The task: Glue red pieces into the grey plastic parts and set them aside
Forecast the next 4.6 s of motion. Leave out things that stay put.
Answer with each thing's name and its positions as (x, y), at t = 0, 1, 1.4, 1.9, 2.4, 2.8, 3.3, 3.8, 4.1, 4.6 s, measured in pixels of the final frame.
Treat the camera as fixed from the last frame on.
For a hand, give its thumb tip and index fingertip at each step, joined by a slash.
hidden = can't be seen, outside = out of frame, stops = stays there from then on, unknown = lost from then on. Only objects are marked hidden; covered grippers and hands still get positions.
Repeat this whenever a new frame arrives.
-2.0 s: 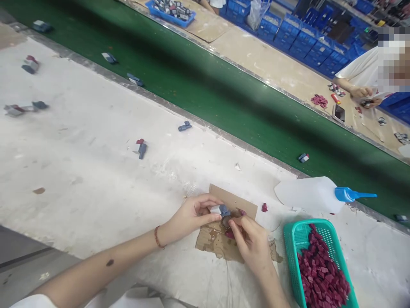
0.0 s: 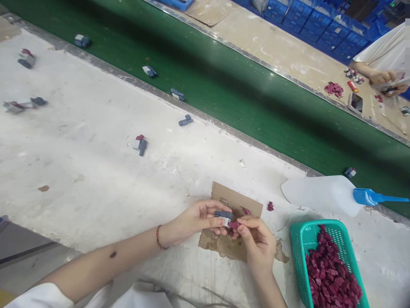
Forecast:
grey and blue plastic part: (224, 218) (240, 147) (272, 135) stops
grey and blue plastic part: (177, 94) (177, 94) (199, 105) (223, 116) (233, 186) (233, 210) (222, 207) (223, 210) (225, 214) (226, 216)
small red plastic piece: (234, 225) (248, 154) (279, 141) stops
small red plastic piece: hidden hidden hidden hidden (322, 253) (296, 255) (234, 228) (237, 223) (244, 223) (237, 220)
left hand: (228, 221)/(231, 213) (237, 152)/(237, 144) (230, 117)/(228, 109) (226, 116)/(224, 119) (234, 190)/(228, 182) (237, 212)/(232, 200) (232, 211)/(228, 198) (232, 220)/(229, 208) (233, 225)/(228, 213) (232, 226)/(227, 215)
right hand: (240, 223)/(235, 226) (290, 233)/(283, 226) (312, 252)/(304, 240) (311, 248)/(304, 242) (316, 244)/(312, 241) (290, 238)/(285, 238) (237, 227)/(234, 233) (241, 223)/(240, 229) (248, 224)/(247, 228) (239, 222)/(237, 225)

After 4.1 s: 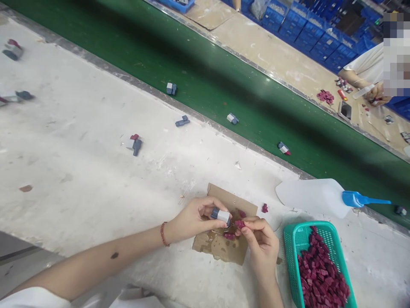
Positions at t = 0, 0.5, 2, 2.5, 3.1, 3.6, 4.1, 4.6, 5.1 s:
grey and blue plastic part: (221, 216) (222, 217) (297, 151) stops
grey and blue plastic part: (233, 119) (233, 119) (233, 119) (233, 119) (248, 144) (265, 171) (225, 205) (228, 224) (230, 223)
grey and blue plastic part: (171, 88) (171, 88) hidden (237, 152) (238, 161) stops
small red plastic piece: (240, 224) (234, 221) (304, 154) stops
small red plastic piece: hidden hidden hidden hidden (355, 295) (266, 256) (236, 235) (248, 233) (244, 230)
left hand: (228, 226)/(223, 215) (227, 227)/(223, 216) (230, 123)/(228, 115) (235, 159)/(236, 149) (292, 162)/(295, 161) (260, 165)/(258, 168) (227, 207)/(229, 193) (228, 223)/(233, 218) (226, 227)/(232, 217)
right hand: (243, 225)/(242, 230) (234, 223)/(232, 226) (298, 256)/(287, 248) (301, 256)/(295, 249) (321, 266)/(309, 275) (237, 228)/(231, 238) (231, 225)/(228, 235) (247, 226)/(243, 227) (240, 223)/(236, 225)

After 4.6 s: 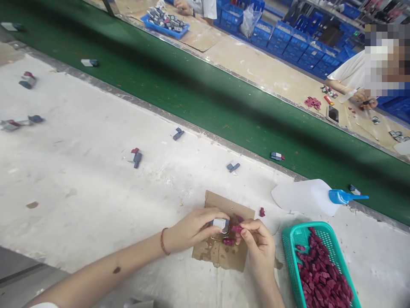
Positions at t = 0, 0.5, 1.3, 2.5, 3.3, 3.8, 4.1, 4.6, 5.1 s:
grey and blue plastic part: (220, 224) (221, 224) (227, 218) (319, 169) stops
grey and blue plastic part: (233, 167) (233, 167) (233, 167) (231, 181) (215, 206) (220, 215) (224, 224) (224, 229) (237, 232)
small red plastic piece: (236, 229) (232, 227) (245, 223) (251, 134) stops
small red plastic piece: hidden hidden hidden (257, 240) (226, 228) (233, 225) (232, 225) (228, 228) (247, 234)
left hand: (224, 227)/(230, 223) (223, 231)/(229, 222) (223, 219)/(228, 211) (232, 175)/(231, 186) (220, 212)/(223, 202) (220, 219)/(233, 210) (223, 230)/(234, 221) (224, 234)/(232, 230) (226, 238)/(236, 225)
right hand: (242, 228)/(239, 230) (236, 226)/(232, 229) (293, 246)/(286, 242) (254, 233)/(253, 237) (231, 228)/(228, 237) (242, 225)/(239, 231) (240, 228)/(238, 233) (232, 232)/(228, 238) (265, 242)/(256, 242)

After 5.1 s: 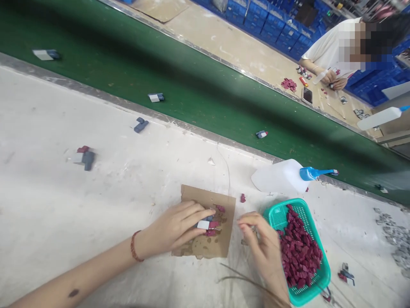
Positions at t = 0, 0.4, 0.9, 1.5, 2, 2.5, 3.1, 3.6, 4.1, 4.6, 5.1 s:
grey and blue plastic part: (204, 223) (203, 144) (340, 167) stops
grey and blue plastic part: (156, 98) (156, 98) (181, 104) (181, 174) (155, 200) (165, 215) (181, 220) (192, 226) (186, 146) (211, 116) (211, 116)
grey and blue plastic part: (46, 55) (46, 55) (46, 55) (46, 55) (46, 55) (46, 55) (46, 55) (46, 55) (46, 55) (181, 105) (192, 148)
small red plastic piece: (213, 225) (208, 143) (218, 119) stops
small red plastic piece: hidden hidden (289, 236) (206, 224) (203, 222) (201, 221) (195, 218) (199, 226) (197, 143) (219, 122) (219, 122)
left hand: (203, 228)/(215, 214) (205, 147)/(209, 138) (189, 109)/(186, 99) (201, 176)/(200, 170) (194, 205)/(198, 188) (192, 210)/(200, 213) (198, 218)/(202, 224) (198, 226)/(205, 226) (199, 149)/(200, 143) (185, 105)/(189, 107) (194, 148)/(197, 146)
right hand: (244, 225)/(235, 227) (282, 232)/(276, 231) (290, 231)/(285, 227) (215, 217)/(215, 221) (206, 221)/(203, 229) (216, 217)/(215, 215) (210, 219)/(206, 223) (208, 227)/(200, 229) (276, 232)/(272, 228) (285, 227)/(282, 219) (240, 219)/(240, 227)

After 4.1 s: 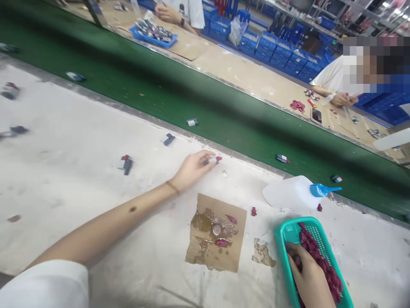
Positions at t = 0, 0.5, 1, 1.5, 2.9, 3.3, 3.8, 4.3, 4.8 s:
grey and blue plastic part: (210, 160) (311, 176) stops
grey and blue plastic part: (192, 122) (204, 126) (214, 162) (203, 209) (211, 220) (209, 211) (185, 176) (206, 149) (234, 144)
grey and blue plastic part: (76, 77) (76, 77) (76, 77) (76, 77) (76, 77) (76, 77) (76, 77) (76, 77) (182, 122)
small red plastic piece: (218, 158) (317, 179) stops
small red plastic piece: hidden hidden (248, 232) (214, 227) (219, 225) (217, 214) (189, 174) (214, 149) (240, 143)
left hand: (215, 162)/(216, 157) (205, 125)/(207, 126) (211, 161)/(214, 160) (214, 214)/(213, 207) (217, 235)/(221, 220) (214, 217)/(217, 213) (184, 181)/(186, 180) (208, 155)/(210, 147) (185, 125)/(186, 119)
right hand: (287, 252)/(282, 247) (296, 245)/(292, 237) (251, 230)/(250, 240) (220, 227)/(220, 242) (223, 227)/(220, 231) (230, 223)/(226, 221) (238, 216)/(233, 217) (290, 239)/(288, 235) (288, 252)/(285, 248)

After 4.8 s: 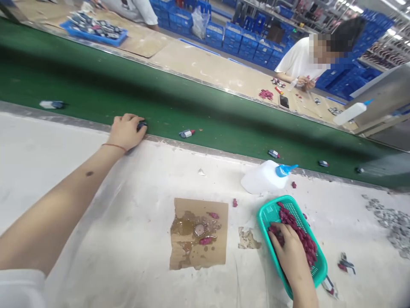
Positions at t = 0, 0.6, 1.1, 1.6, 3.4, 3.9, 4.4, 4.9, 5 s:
grey and blue plastic part: (142, 125) (167, 169) (156, 205) (155, 209) hidden hidden (176, 144) (197, 138) (197, 138)
grey and blue plastic part: (53, 104) (53, 104) (53, 104) (53, 104) (53, 104) (53, 104) (53, 104) (182, 135) (182, 133)
small red plastic piece: hidden (270, 223) (202, 215) (188, 224) hidden hidden (184, 145) (201, 144) (201, 144)
left hand: (149, 128)/(149, 121) (179, 170)/(181, 167) (185, 208)/(184, 202) (186, 211)/(187, 211) unknown
right hand: (271, 230)/(268, 227) (278, 226)/(276, 224) (213, 216)/(212, 216) (202, 228)/(195, 228) unknown

